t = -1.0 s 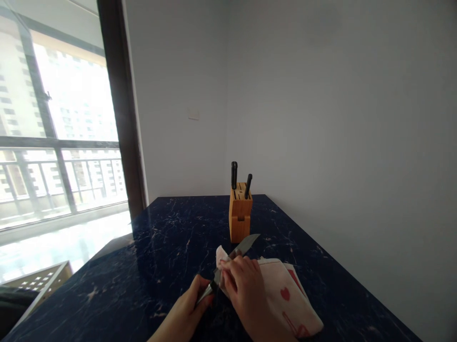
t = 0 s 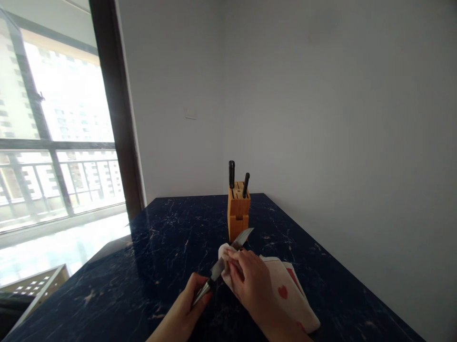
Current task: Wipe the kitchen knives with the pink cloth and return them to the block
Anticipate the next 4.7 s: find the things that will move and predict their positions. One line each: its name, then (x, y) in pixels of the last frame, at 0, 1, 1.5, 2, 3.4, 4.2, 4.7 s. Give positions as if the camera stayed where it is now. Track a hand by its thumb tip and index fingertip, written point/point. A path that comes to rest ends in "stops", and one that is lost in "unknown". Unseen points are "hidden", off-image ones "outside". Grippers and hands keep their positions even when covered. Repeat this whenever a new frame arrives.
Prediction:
left hand: (210, 292)/(211, 291) (212, 297)/(211, 298) (212, 297)/(211, 296) (211, 296)/(211, 298) (212, 300)/(210, 302) (211, 296)/(213, 297) (212, 294)/(215, 295)
right hand: (232, 267)/(225, 261) (245, 254)/(237, 248) (258, 242)/(257, 237) (253, 249)/(251, 245) (256, 244)/(253, 239) (221, 283)/(212, 285) (222, 285)/(215, 284)

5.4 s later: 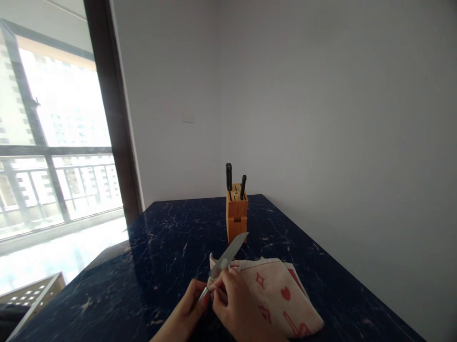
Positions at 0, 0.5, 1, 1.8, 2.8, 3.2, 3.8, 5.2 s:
kitchen knife with black and silver handle: (221, 265) (222, 266) (222, 268) (223, 267) (224, 268) (224, 269) (210, 258) (170, 281)
pink cloth with heart pattern: (268, 294) (268, 293) (268, 293) (268, 293) (268, 293) (268, 292) (268, 293) (260, 298)
left hand: (210, 293)/(214, 295) (211, 296)/(216, 296) (211, 298)/(215, 297) (212, 299)/(215, 297) (212, 299)/(213, 297) (212, 300)/(215, 299) (201, 280)/(205, 285) unknown
right hand: (222, 293)/(214, 289) (222, 294)/(216, 288) (224, 295)/(217, 289) (224, 296)/(218, 288) (228, 285)/(220, 283) (226, 296)/(218, 289) (225, 292)/(221, 290) (218, 285)/(214, 280)

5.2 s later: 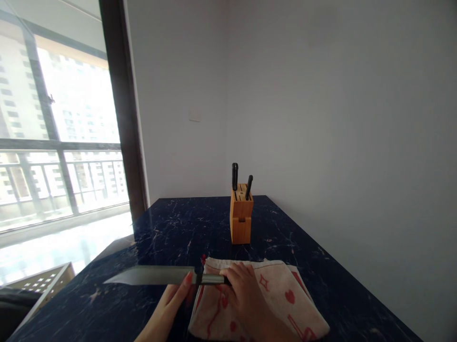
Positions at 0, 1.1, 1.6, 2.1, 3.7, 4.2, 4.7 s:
kitchen knife with black and silver handle: (175, 276) (167, 275) (189, 289) (190, 293) stops
pink cloth with heart pattern: (264, 299) (267, 297) (274, 295) stops
right hand: (222, 283)/(218, 278) (211, 307)/(209, 295) (228, 268)/(228, 266) (224, 281)/(216, 280) (227, 279)/(219, 278) (225, 281)/(216, 278) (223, 285)/(214, 284)

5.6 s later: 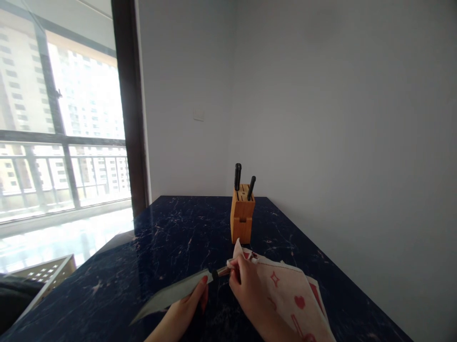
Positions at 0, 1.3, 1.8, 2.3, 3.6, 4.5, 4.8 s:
kitchen knife with black and silver handle: (191, 284) hidden (185, 276) (199, 256) (181, 262) (184, 264) (184, 264)
right hand: (236, 273)/(230, 268) (241, 268)/(232, 264) (222, 276)/(219, 273) (230, 269)/(227, 282) (230, 285)/(225, 276) (222, 300)/(217, 292) (229, 281)/(226, 283)

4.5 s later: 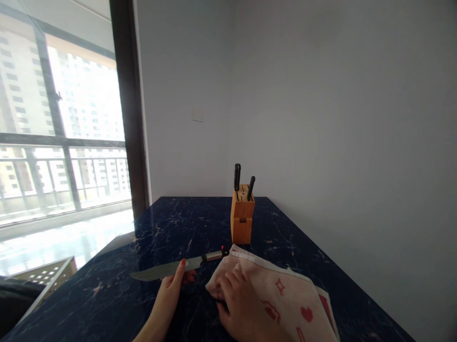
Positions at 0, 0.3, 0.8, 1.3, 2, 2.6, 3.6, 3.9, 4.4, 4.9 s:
kitchen knife with black and silver handle: (184, 265) (184, 265) (196, 279) (197, 283) (195, 280) (196, 279) (185, 268) (192, 265) (256, 240) (289, 182)
pink cloth with heart pattern: (274, 297) (276, 297) (276, 299) (276, 299) (277, 300) (278, 299) (275, 297) (260, 291) stops
left hand: (189, 259)/(195, 274) (192, 260)/(196, 275) (205, 276)/(214, 283) (209, 283)/(217, 277) (203, 277)/(208, 293) (200, 277)/(205, 297) (191, 263)/(199, 278) (187, 262)/(195, 278) (190, 260)/(205, 289) (191, 261)/(202, 284)
right hand: (222, 301)/(217, 293) (229, 281)/(226, 284) (229, 270)/(226, 275) (228, 274)/(225, 275) (235, 269)/(230, 269) (243, 265)/(239, 266) (228, 284)/(223, 279) (228, 270)/(232, 247) (261, 230)/(255, 230) (294, 171)/(293, 176)

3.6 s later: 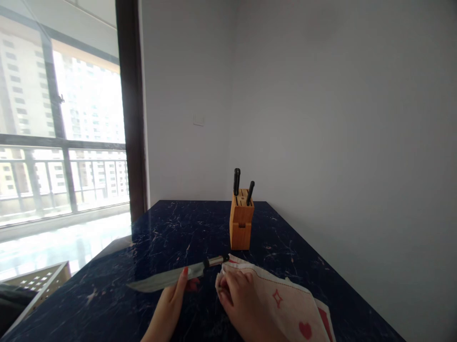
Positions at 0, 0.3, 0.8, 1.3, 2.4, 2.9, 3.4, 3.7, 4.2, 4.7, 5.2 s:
kitchen knife with black and silver handle: (183, 274) (190, 271) (255, 246) (288, 187) (257, 192) stops
pink cloth with heart pattern: (275, 306) (259, 299) (259, 299) (259, 299) (259, 299) (259, 299) (251, 299) (221, 283) (219, 283) (222, 283) (223, 284)
left hand: (189, 269)/(197, 285) (185, 267)/(193, 285) (188, 265)/(203, 297) (190, 267)/(200, 290) (190, 269)/(201, 292) (200, 288)/(204, 291) (196, 294)/(194, 299) (177, 298)/(172, 307) (178, 273)/(177, 270) (187, 270)/(189, 264) (189, 259)/(189, 261)
right hand: (227, 291)/(221, 285) (227, 276)/(231, 253) (260, 235)/(255, 235) (294, 176)/(293, 181) (253, 187)/(254, 195) (317, 290)/(321, 293) (301, 284)/(298, 284) (266, 256)/(262, 253) (256, 255)/(259, 258) (264, 258)/(265, 261) (268, 261)/(268, 263)

